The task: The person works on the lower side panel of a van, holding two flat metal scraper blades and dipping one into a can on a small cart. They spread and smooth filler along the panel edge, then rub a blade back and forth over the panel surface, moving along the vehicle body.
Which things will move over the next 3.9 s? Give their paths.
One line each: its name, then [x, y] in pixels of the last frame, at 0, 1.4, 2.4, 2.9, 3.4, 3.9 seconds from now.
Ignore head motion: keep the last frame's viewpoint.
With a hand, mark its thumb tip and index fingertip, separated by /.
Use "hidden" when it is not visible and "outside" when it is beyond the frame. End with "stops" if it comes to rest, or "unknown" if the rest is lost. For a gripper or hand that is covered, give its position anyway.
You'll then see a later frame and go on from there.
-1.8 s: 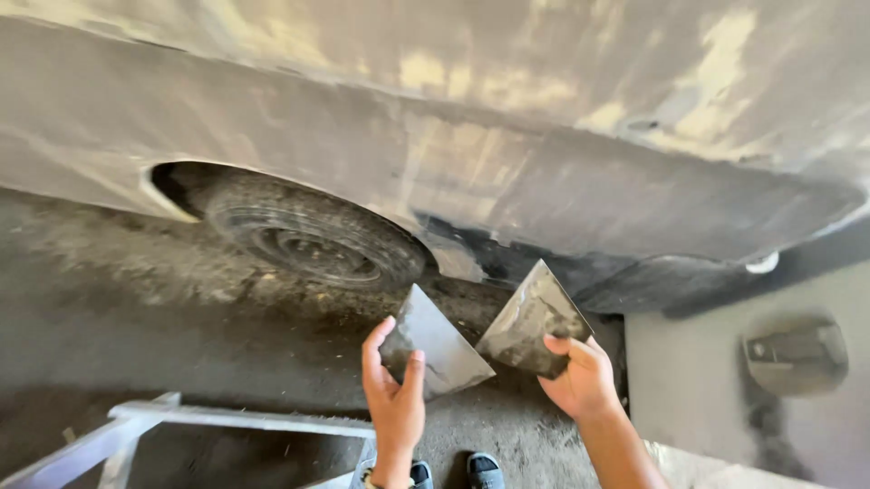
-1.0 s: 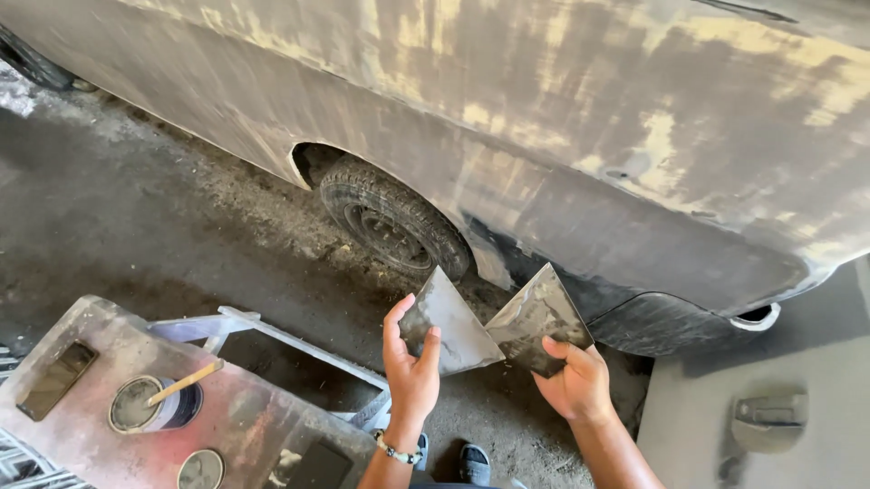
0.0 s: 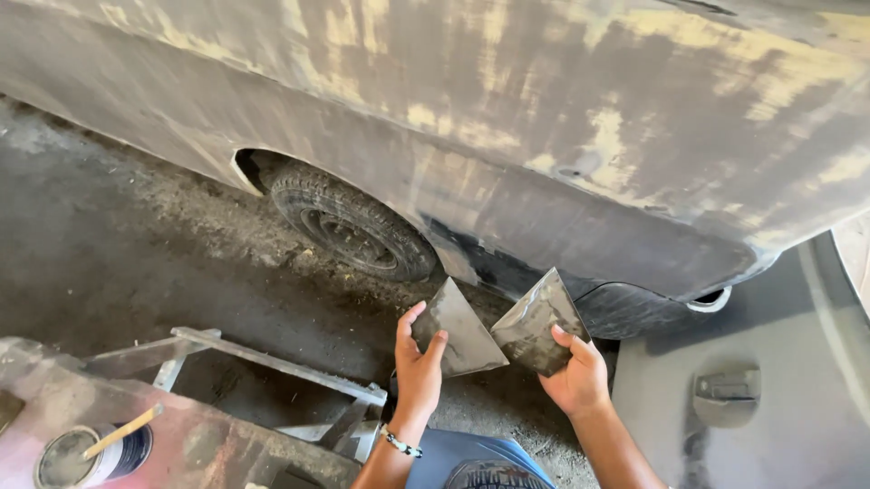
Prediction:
flat metal scraper blade: [457, 333] [364, 380] [358, 380] [342, 379] [354, 358] [407, 345]
flat metal scraper blade: [541, 326] [390, 331] [417, 313] [405, 316] [428, 301] [499, 298]
left hand: [443, 333]/[426, 304] [347, 384]/[333, 377] [341, 390]/[331, 381] [327, 388]/[318, 380] [341, 366]/[331, 362] [394, 345]/[389, 338]
right hand: [559, 328]/[548, 305] [406, 323]/[386, 320] [438, 311]/[425, 304] [426, 310]/[415, 303] [445, 297]/[435, 288] [516, 299]/[511, 285]

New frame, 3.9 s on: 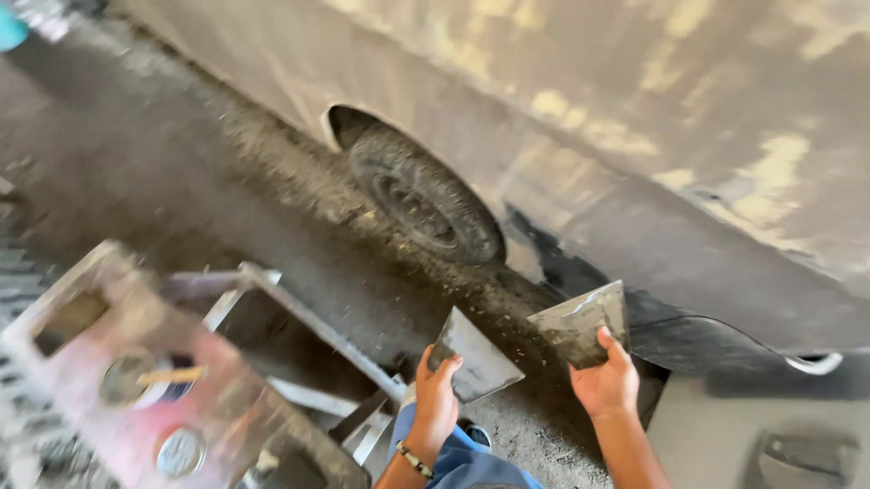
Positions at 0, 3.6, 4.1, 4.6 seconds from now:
flat metal scraper blade: [583, 325] [567, 261] [606, 223] [587, 235]
right hand: [605, 331]/[598, 313] [541, 259]/[557, 248] [585, 227]/[603, 209] [566, 238]/[581, 219]

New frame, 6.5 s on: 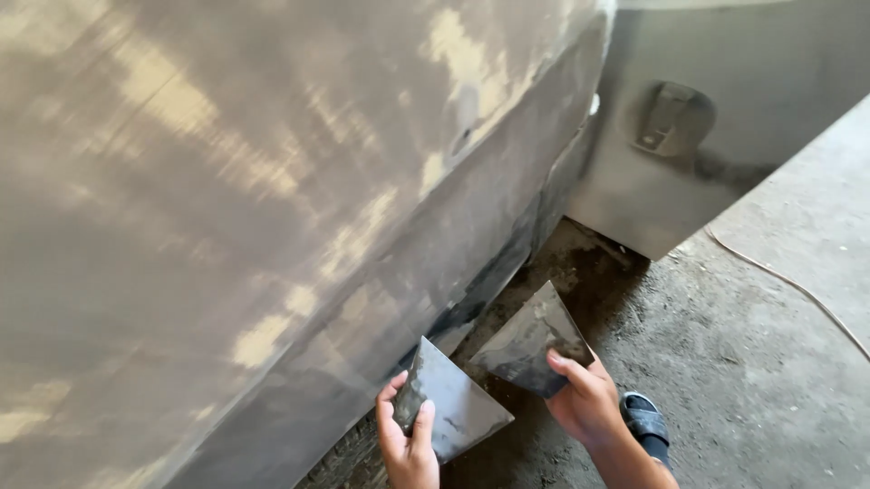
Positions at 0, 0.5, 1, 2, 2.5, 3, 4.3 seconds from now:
flat metal scraper blade: [449, 402] [453, 403] [422, 428] [419, 460] [395, 425] [415, 432] [373, 410]
flat metal scraper blade: [536, 345] [566, 373] [517, 440] [506, 473] [492, 445] [481, 398] [444, 314]
left hand: [428, 404]/[406, 379] [430, 409]/[404, 382] [397, 426]/[371, 399] [392, 462]/[379, 422] [384, 456]/[349, 434] [450, 470]/[431, 445] [368, 440]/[352, 409]
right hand: [556, 355]/[547, 326] [592, 393]/[577, 357] [526, 469]/[501, 430] [486, 424]/[494, 424] [513, 420]/[496, 398] [488, 382]/[475, 359] [446, 314]/[445, 296]

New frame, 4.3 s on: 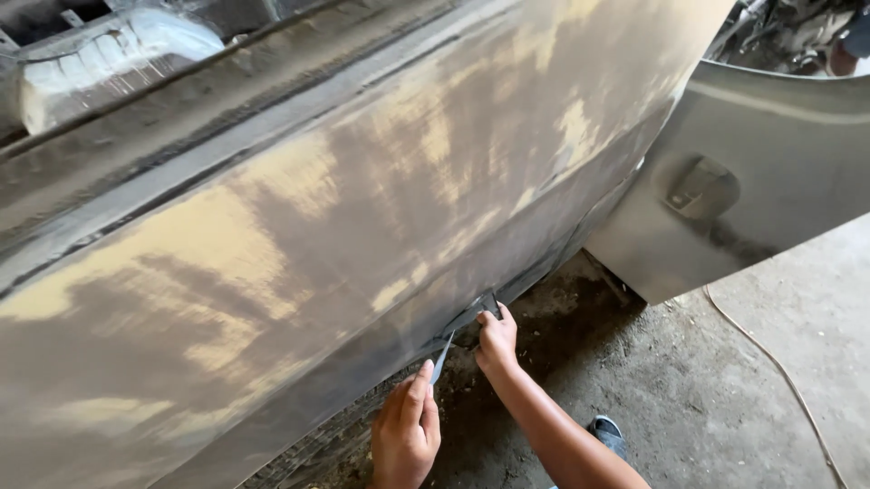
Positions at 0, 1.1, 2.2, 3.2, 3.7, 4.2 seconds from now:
flat metal scraper blade: [439, 364] [426, 375] [430, 387] [460, 406] [451, 400] [459, 408]
flat metal scraper blade: [478, 310] [489, 307] [539, 318] [550, 352] [501, 406] [496, 263]
left hand: [430, 386]/[426, 359] [418, 394]/[409, 366] [418, 395]/[402, 369] [434, 390]/[427, 365] stops
right hand: [481, 310]/[481, 296] [503, 307]/[500, 290] [551, 310]/[547, 284] [564, 322]/[564, 319] [499, 379]/[513, 367] [502, 290]/[484, 279]

